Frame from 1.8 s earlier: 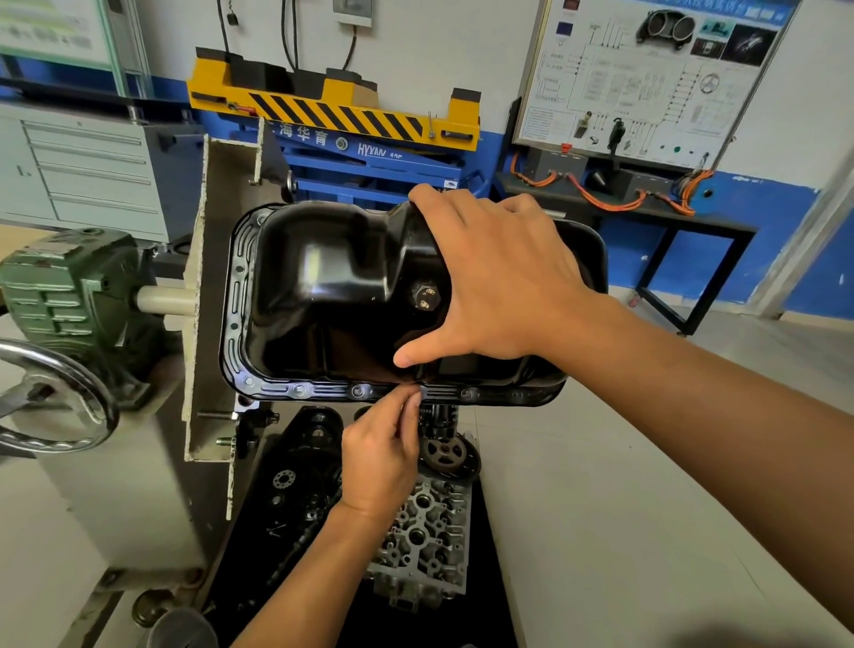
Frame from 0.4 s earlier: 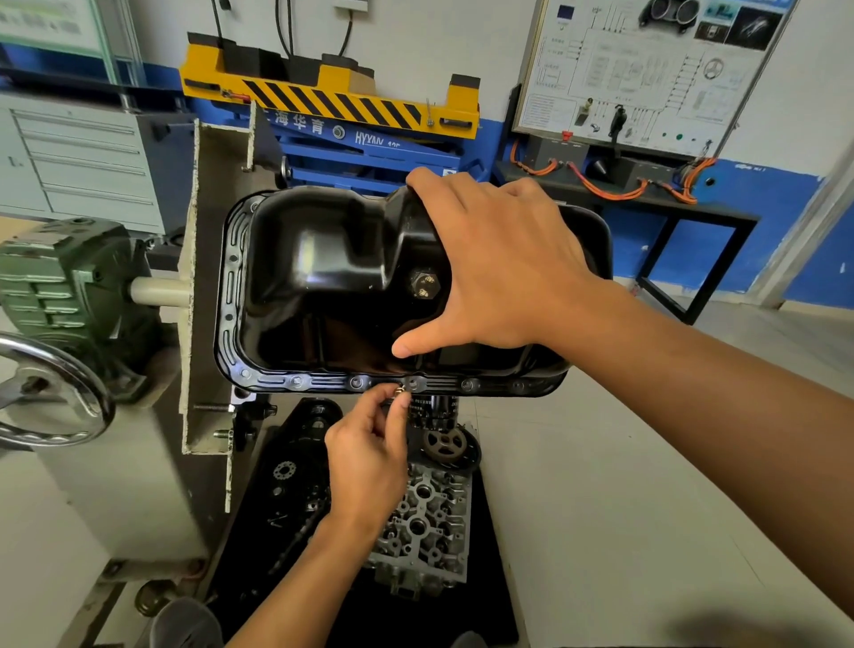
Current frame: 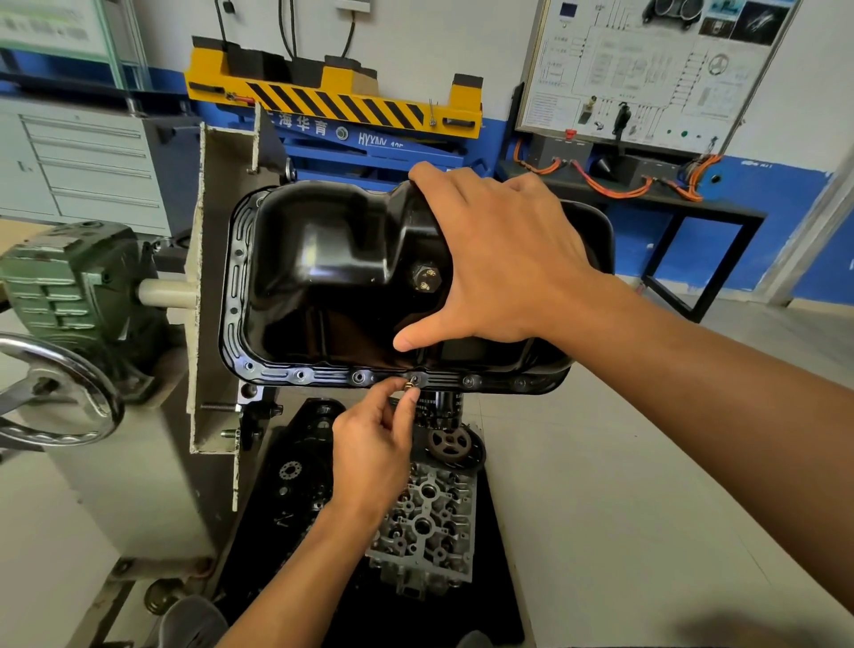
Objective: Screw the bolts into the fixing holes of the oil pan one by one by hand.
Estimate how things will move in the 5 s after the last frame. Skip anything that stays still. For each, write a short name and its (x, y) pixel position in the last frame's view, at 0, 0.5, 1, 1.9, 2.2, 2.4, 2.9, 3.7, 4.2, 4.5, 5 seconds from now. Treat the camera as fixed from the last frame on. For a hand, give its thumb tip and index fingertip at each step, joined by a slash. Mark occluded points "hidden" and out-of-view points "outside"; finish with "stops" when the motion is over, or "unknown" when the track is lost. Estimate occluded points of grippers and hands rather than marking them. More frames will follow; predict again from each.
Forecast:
left hand: (413, 390)/(409, 380) (419, 381)/(414, 379) (423, 381)/(411, 379) (423, 385)/(415, 373) (420, 387)/(416, 370) (419, 387)/(415, 371) (425, 384)/(417, 371) (425, 387)/(416, 372) (427, 380)/(419, 375) (421, 384)/(414, 372) (430, 382)/(417, 377)

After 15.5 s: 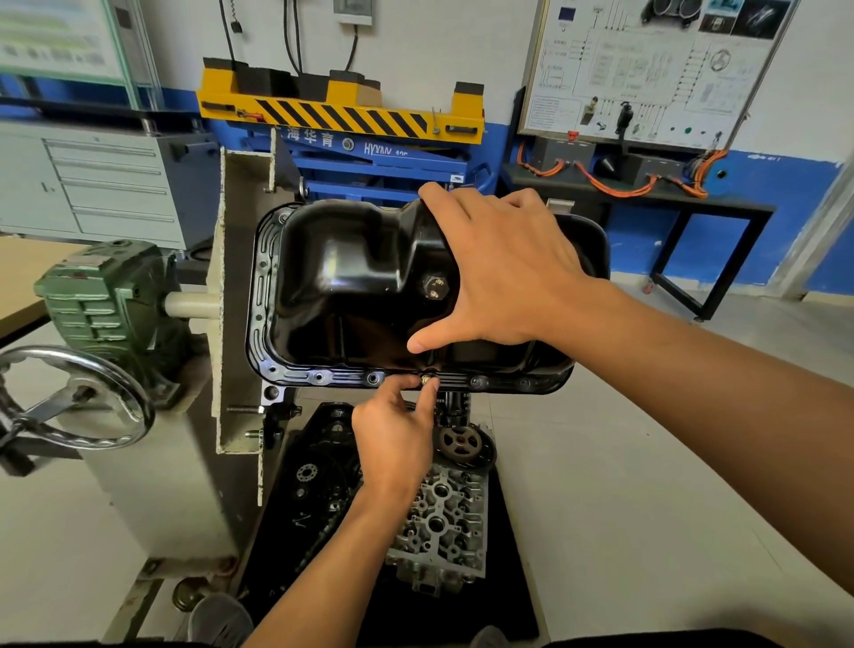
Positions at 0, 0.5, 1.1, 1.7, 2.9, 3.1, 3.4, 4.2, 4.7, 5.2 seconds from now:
small silver bolt: hidden hidden hidden hidden hidden hidden (366, 176) (381, 214) (375, 212) (375, 208)
left hand: (434, 374)/(422, 380) (435, 375)/(418, 376) (424, 378)/(419, 403) (359, 333)/(393, 372) outside/(358, 75) outside/(354, 91) (346, 159)/(344, 182) (325, 167)/(340, 197) (365, 331)/(338, 177) (357, 341)/(347, 207)
right hand: (405, 346)/(430, 190) (407, 345)/(430, 189) (408, 344)/(433, 189) (410, 325)/(433, 204) (320, 140)/(324, 138) (316, 125)/(322, 128) (362, 178)/(363, 181) (378, 213)/(382, 221) (372, 210)/(383, 220) (375, 205)/(370, 208)

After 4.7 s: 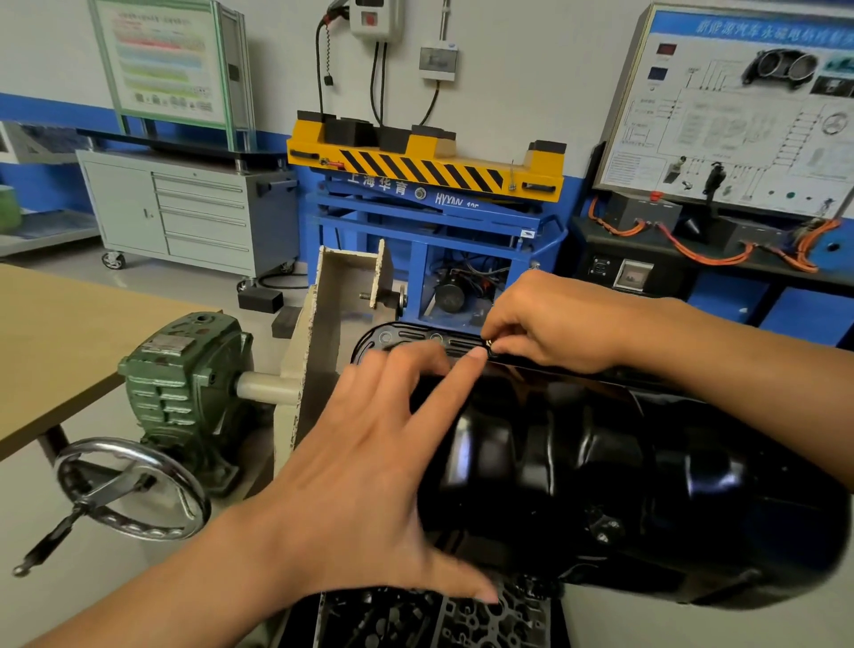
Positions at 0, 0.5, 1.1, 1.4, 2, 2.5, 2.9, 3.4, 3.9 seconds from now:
left hand: (505, 585)/(473, 341) (485, 579)/(476, 371) (496, 574)/(476, 363) (489, 576)/(468, 366) (497, 578)/(476, 365) stops
right hand: (486, 343)/(495, 351) (492, 339)/(481, 335) (495, 346)/(493, 349) (504, 346)/(501, 350) (497, 349)/(485, 347) (491, 351)/(485, 353) (484, 352)/(491, 351) (496, 346)/(485, 352) (482, 354)/(481, 357)

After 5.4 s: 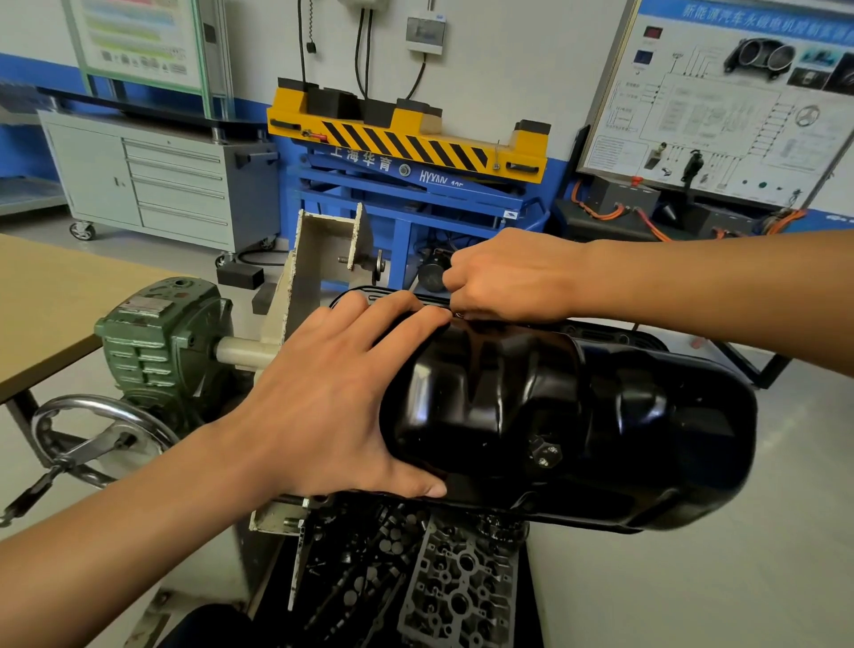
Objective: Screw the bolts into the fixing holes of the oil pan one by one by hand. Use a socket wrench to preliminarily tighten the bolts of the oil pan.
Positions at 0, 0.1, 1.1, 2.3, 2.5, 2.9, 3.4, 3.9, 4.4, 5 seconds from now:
left hand: (458, 497)/(438, 319) (460, 499)/(443, 317) (454, 504)/(438, 319) outside outside unknown
right hand: (457, 300)/(458, 302) (453, 303)/(443, 306) (453, 309)/(459, 306) outside outside unknown

